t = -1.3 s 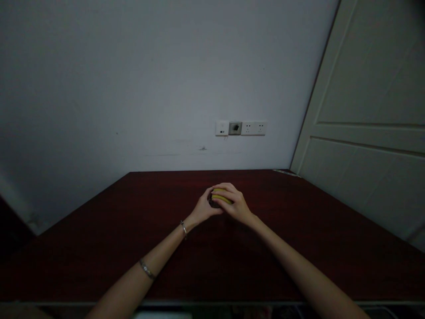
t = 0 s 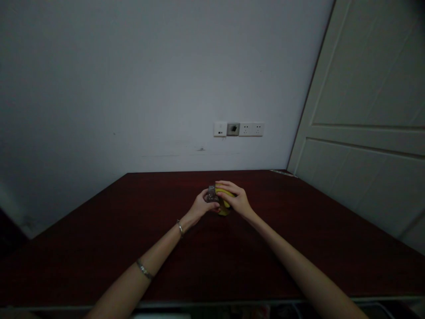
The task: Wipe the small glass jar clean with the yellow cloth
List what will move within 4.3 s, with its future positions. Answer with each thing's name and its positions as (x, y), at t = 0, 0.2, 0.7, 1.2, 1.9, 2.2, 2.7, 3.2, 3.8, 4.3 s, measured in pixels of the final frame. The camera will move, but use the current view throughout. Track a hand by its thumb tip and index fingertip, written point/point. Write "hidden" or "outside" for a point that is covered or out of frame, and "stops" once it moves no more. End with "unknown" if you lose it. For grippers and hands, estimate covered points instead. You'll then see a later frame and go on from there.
right hand: (219, 194)/(216, 188) (218, 197)/(214, 190) (216, 200)/(211, 194) (215, 199)/(210, 194) (216, 207)/(216, 181) (215, 207)/(216, 182) (214, 201)/(216, 183) (213, 200)/(209, 194) (212, 202)/(207, 198) (214, 198)/(210, 192)

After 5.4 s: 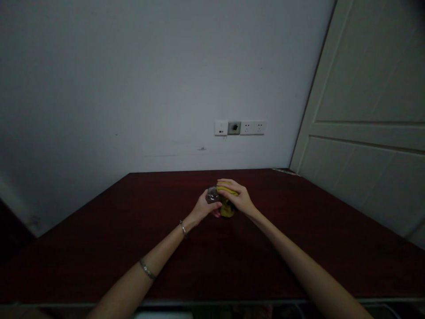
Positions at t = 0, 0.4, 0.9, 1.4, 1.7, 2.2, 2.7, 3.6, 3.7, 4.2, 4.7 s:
yellow cloth with dark backing: (227, 198) (225, 196) (218, 196) (219, 196) (230, 203) (225, 195) (225, 196) (227, 198) (224, 193) (226, 196) (226, 200)
left hand: (223, 202)/(217, 192) (223, 205)/(215, 192) (223, 212)/(218, 192) unknown
right hand: (221, 192)/(217, 186) (219, 194)/(215, 189) (214, 205)/(207, 203) (215, 203)/(209, 200) (222, 188)/(219, 185) (221, 203)/(219, 177) (216, 205)/(219, 178) (221, 192)/(216, 187) (219, 196)/(214, 193) (218, 193)/(214, 191) (219, 189)/(216, 186)

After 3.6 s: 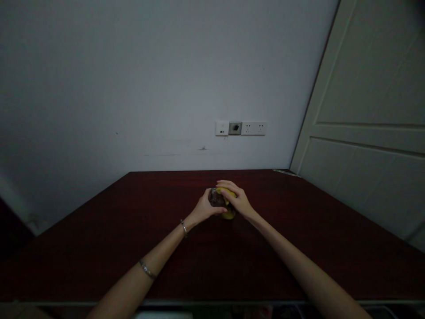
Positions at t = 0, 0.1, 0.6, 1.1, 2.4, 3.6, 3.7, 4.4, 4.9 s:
left hand: (226, 210)/(218, 192) (226, 210)/(218, 191) (227, 213)/(219, 192) (227, 212)/(220, 194) (201, 180)/(220, 193) (212, 188)/(225, 204) (211, 188)/(224, 203) (210, 187)/(224, 207) (203, 184)/(221, 199)
right hand: (221, 192)/(217, 188) (219, 197)/(215, 194) (218, 194)/(215, 192) (220, 190)/(217, 187) (231, 181)/(227, 179) (217, 200)/(212, 193) (216, 199)/(212, 192) (219, 192)/(216, 188) (222, 191)/(219, 186)

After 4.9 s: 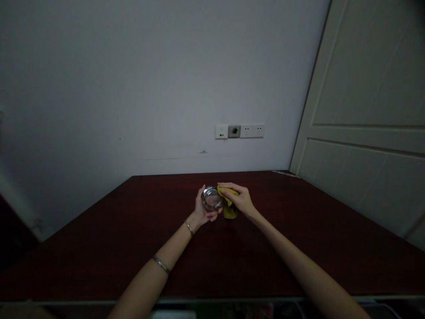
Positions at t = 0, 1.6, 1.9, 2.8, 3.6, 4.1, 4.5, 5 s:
yellow cloth with dark backing: (228, 200) (228, 198) (228, 196) (228, 199) (217, 203) (227, 195) (221, 194) (229, 201)
left hand: (204, 186)/(221, 201) (206, 186)/(214, 192) (208, 190)/(216, 190) (203, 185)/(221, 197) (204, 185)/(214, 194) (207, 188)/(217, 199) (211, 190)/(223, 208) (208, 188)/(223, 206)
right hand: (222, 192)/(219, 187) (211, 212)/(205, 206) (209, 207)/(202, 201) (223, 196)/(219, 190) (214, 212)/(207, 205) (208, 203)/(202, 198) (217, 192)/(212, 189) (222, 192)/(219, 188)

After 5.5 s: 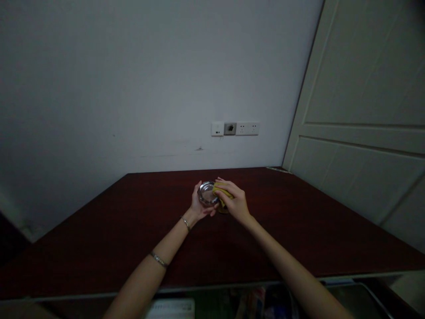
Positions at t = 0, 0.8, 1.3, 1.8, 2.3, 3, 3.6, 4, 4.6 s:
yellow cloth with dark backing: (222, 195) (227, 195) (224, 191) (223, 192) (213, 191) (212, 189) (224, 198) (222, 199) (223, 193)
left hand: (202, 182)/(218, 196) (204, 182)/(210, 190) (203, 182)/(210, 190) (203, 182)/(210, 191) (204, 184)/(214, 197) (205, 185)/(218, 202) (204, 185)/(220, 200) (203, 183)/(218, 198) (206, 185)/(212, 195)
right hand: (218, 192)/(214, 187) (206, 209)/(200, 203) (210, 210)/(201, 201) (211, 207)/(202, 201) (210, 197)/(203, 191) (215, 190)/(209, 185) (222, 187)/(219, 184) (223, 196)/(219, 191) (209, 206)/(201, 199)

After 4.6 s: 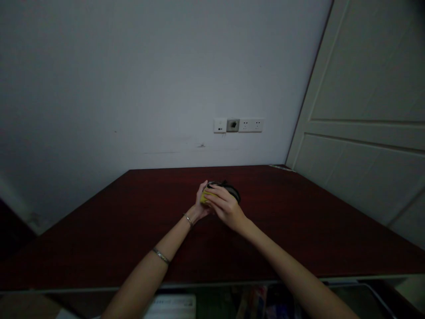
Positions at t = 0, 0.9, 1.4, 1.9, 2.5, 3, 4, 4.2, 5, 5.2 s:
small glass jar: (211, 188) (211, 195) (211, 192) (211, 191) (216, 201) (210, 194) (207, 188) (208, 188) (212, 201) (215, 199)
yellow cloth with dark backing: (224, 191) (215, 190) (217, 190) (216, 193) (216, 189) (224, 194) (220, 195) (222, 195) (216, 190) (218, 187)
left hand: (207, 182)/(213, 193) (208, 181)/(217, 194) (207, 180)/(217, 192) (206, 180)/(217, 192) (210, 183)/(223, 204) (205, 181)/(221, 197) (201, 179)/(210, 183) (201, 178)/(211, 183) (209, 184)/(216, 192) (211, 184)/(221, 198)
right hand: (211, 204)/(202, 197) (218, 197)/(211, 190) (220, 197)/(214, 189) (221, 199)/(215, 192) (220, 192)/(211, 186) (226, 191)/(221, 188) (217, 211)/(206, 205) (214, 211)/(205, 205) (216, 200)/(205, 192) (222, 187)/(215, 182)

